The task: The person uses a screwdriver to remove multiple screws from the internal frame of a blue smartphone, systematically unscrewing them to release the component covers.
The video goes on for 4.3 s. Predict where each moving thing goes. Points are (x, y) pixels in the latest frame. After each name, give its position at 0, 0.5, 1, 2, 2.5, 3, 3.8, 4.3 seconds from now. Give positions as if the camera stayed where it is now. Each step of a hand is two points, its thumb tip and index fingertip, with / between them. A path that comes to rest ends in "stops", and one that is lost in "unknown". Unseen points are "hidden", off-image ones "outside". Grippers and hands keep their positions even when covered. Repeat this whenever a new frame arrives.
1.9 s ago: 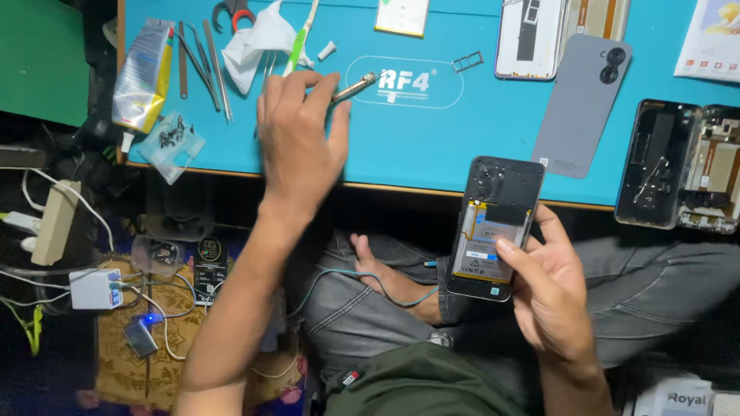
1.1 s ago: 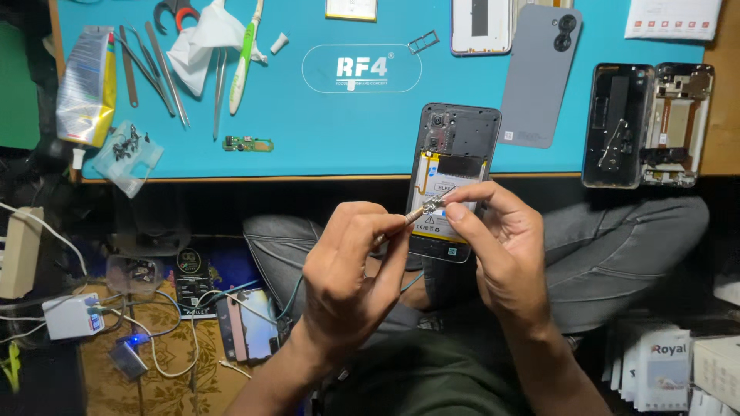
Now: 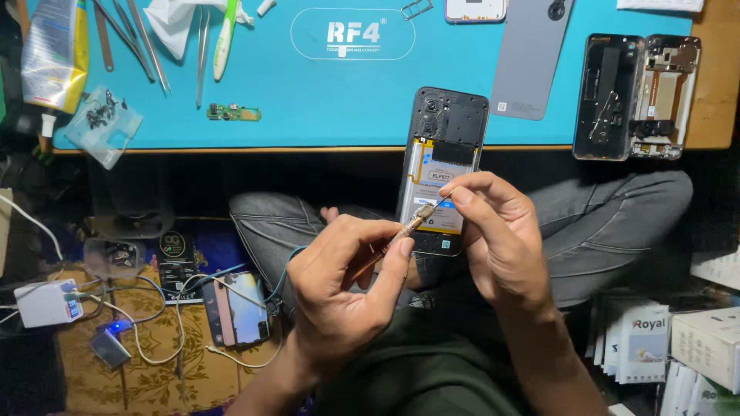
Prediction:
blue smartphone with exposed battery: (443, 172) (449, 181) (445, 200) (440, 197) (452, 205) (449, 209) (487, 200) (481, 199)
copper-handled precision screwdriver: (400, 235) (390, 229) (362, 201) (361, 196) (375, 207) (394, 203) (440, 196) (440, 187)
left hand: (403, 240)/(402, 232) (395, 234)/(392, 226) (365, 206)/(366, 192) (364, 199)/(369, 188) (385, 207)/(376, 185) (393, 209)/(399, 211) (457, 198)/(453, 179) (440, 191)/(441, 190)
right hand: (458, 193)/(448, 193) (447, 207)/(513, 120) (444, 227)/(474, 174) (444, 229)/(468, 182) (448, 229)/(480, 187) (437, 237)/(452, 168) (476, 226)/(488, 167) (468, 224)/(481, 162)

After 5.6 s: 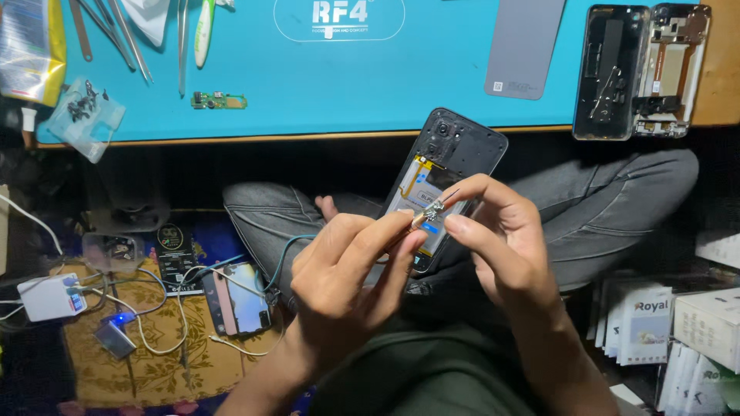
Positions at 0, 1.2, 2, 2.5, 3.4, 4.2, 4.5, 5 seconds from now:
blue smartphone with exposed battery: (443, 187) (447, 184) (457, 190) (457, 190) (454, 188) stops
copper-handled precision screwdriver: (413, 224) (403, 240) (380, 215) (387, 207) (377, 216) (391, 200) stops
left hand: (415, 233)/(408, 216) (405, 247)/(404, 232) (379, 219)/(383, 207) (383, 217)/(380, 191) (392, 214)/(372, 179) (398, 210)/(398, 190) (399, 204)/(398, 195) (388, 199)/(403, 211)
right hand: (454, 220)/(444, 204) (459, 205)/(450, 202) (446, 212)/(494, 147) (446, 213)/(485, 159) (440, 210)/(486, 155) (451, 205)/(496, 152) (448, 204)/(489, 153) (448, 203)/(489, 151)

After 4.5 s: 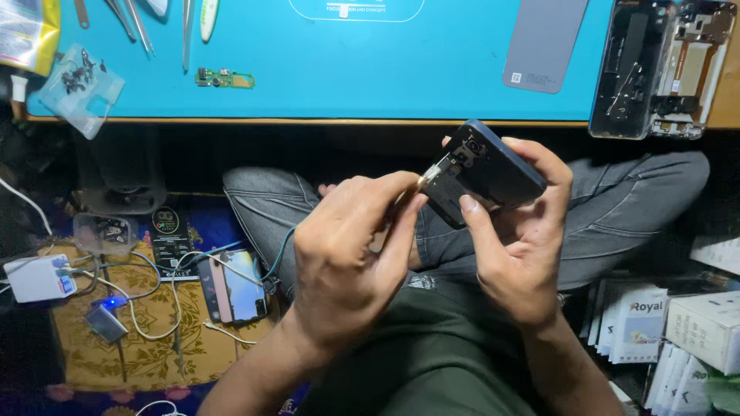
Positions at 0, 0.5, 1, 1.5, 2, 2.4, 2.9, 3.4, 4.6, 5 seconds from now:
blue smartphone with exposed battery: (476, 177) (474, 175) (474, 179) (474, 175) (446, 185) (448, 185) (445, 184) (451, 181) stops
copper-handled precision screwdriver: (413, 191) (411, 185) (406, 196) (404, 188) (420, 214) (420, 211) (421, 208) (405, 237) (428, 230) (433, 224)
left hand: (419, 196)/(419, 185) (407, 189)/(420, 203) (421, 200)/(414, 174) (413, 188)/(414, 185) (415, 222)/(419, 204) (411, 214)/(418, 200) (402, 221)/(421, 203) (406, 241)/(416, 229) (421, 242)/(429, 221) (427, 239)/(430, 215)
right hand: (465, 197)/(513, 146) (464, 197)/(511, 144) (462, 201)/(511, 150) (463, 195)/(514, 138) (463, 208)/(453, 201) (454, 211)/(454, 203) (452, 209)/(449, 205) (465, 213)/(463, 206) (449, 204)/(464, 144) (450, 201)/(463, 142)

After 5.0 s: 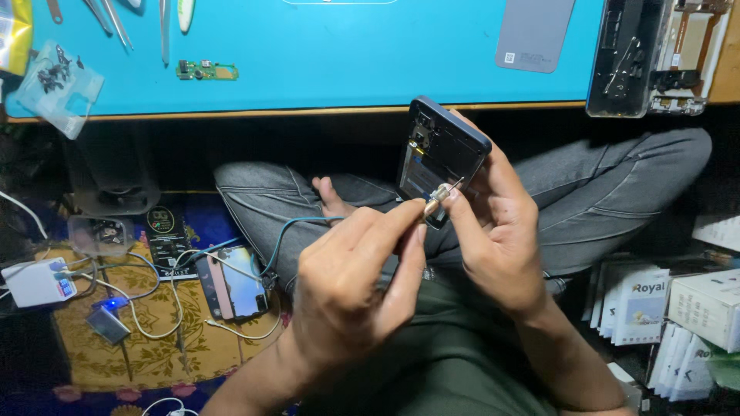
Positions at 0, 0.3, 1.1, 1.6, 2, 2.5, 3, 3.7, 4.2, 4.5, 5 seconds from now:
blue smartphone with exposed battery: (442, 163) (448, 156) (450, 149) (461, 140) (463, 133) (466, 119) (456, 154) (453, 159) (451, 160) (456, 156) (460, 156)
copper-handled precision screwdriver: (425, 211) (435, 206) (436, 197) (434, 195) (438, 189) (447, 172) (429, 188) (422, 195) (419, 206) stops
left hand: (420, 227)/(421, 203) (433, 223)/(437, 196) (431, 204)/(426, 217) (459, 203)/(431, 139) (456, 194)/(438, 136) (452, 176)/(451, 182) (435, 192)/(439, 185) (426, 200)/(430, 189) (421, 212)/(424, 201) stops
right hand: (444, 188)/(455, 125) (452, 182)/(468, 119) (458, 174)/(472, 109) (464, 166)/(483, 101) (470, 160)/(483, 92) (474, 150)/(490, 78) (473, 175)/(460, 170) (465, 179)/(460, 174) (479, 167)/(468, 173) stops

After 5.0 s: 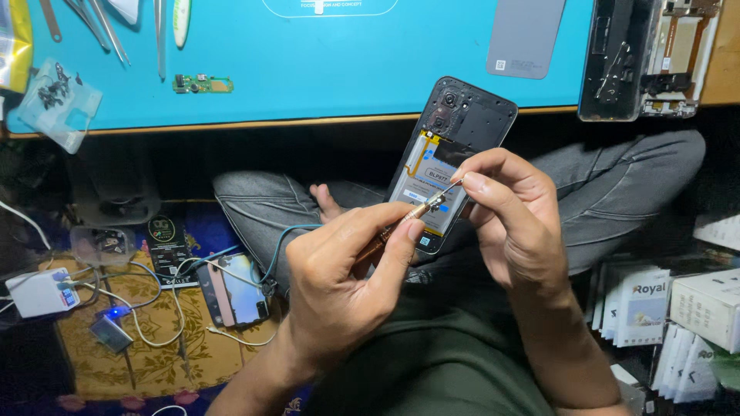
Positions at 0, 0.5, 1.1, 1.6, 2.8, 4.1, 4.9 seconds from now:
blue smartphone with exposed battery: (451, 164) (452, 164) (453, 184) (451, 178) (455, 169) (449, 184) (448, 255)
copper-handled precision screwdriver: (410, 216) (411, 217) (406, 199) (404, 195) (404, 181) (382, 178) (366, 234)
left hand: (412, 223)/(418, 211) (413, 223)/(417, 213) (399, 212)/(405, 192) (397, 206)/(401, 190) (406, 185)/(412, 177) (386, 185)/(394, 170) (427, 267)/(415, 220)
right hand: (469, 178)/(461, 180) (467, 180)/(458, 181) (450, 201)/(479, 128) (445, 200)/(470, 138) (448, 189)/(470, 134) (458, 189)/(489, 109) (432, 266)/(436, 236)

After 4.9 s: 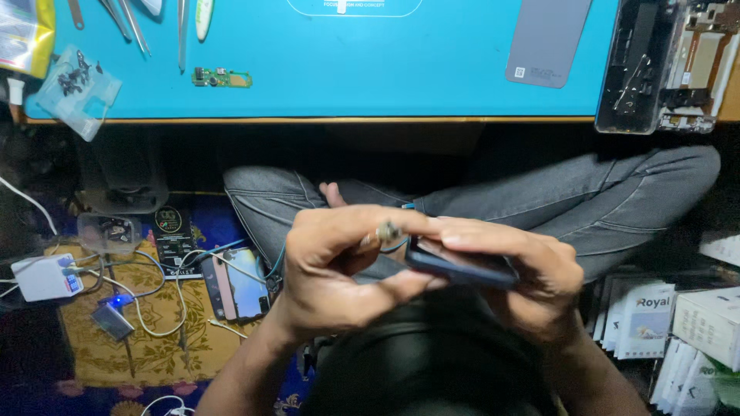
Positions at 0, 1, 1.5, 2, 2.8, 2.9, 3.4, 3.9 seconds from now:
blue smartphone with exposed battery: (462, 262) (475, 137) (454, 172) (481, 159) (474, 159) (477, 161) (471, 129) (435, 124)
copper-handled precision screwdriver: (383, 237) (295, 148) (379, 146) (375, 157) (414, 101) (408, 107) (403, 200) (340, 160)
left hand: (442, 273)/(432, 225) (323, 150)/(343, 162) (439, 180)/(429, 120) (409, 189)/(419, 140) (460, 142)/(455, 115) (461, 153)/(453, 122) (435, 209)/(433, 169) (377, 176)/(384, 137)
right hand: (445, 272)/(450, 242) (506, 127)/(498, 97) (469, 142)/(439, 132) (517, 144)/(499, 117) (476, 148)/(444, 126) (481, 139)/(441, 129) (458, 145)/(482, 62) (503, 139)/(461, 96)

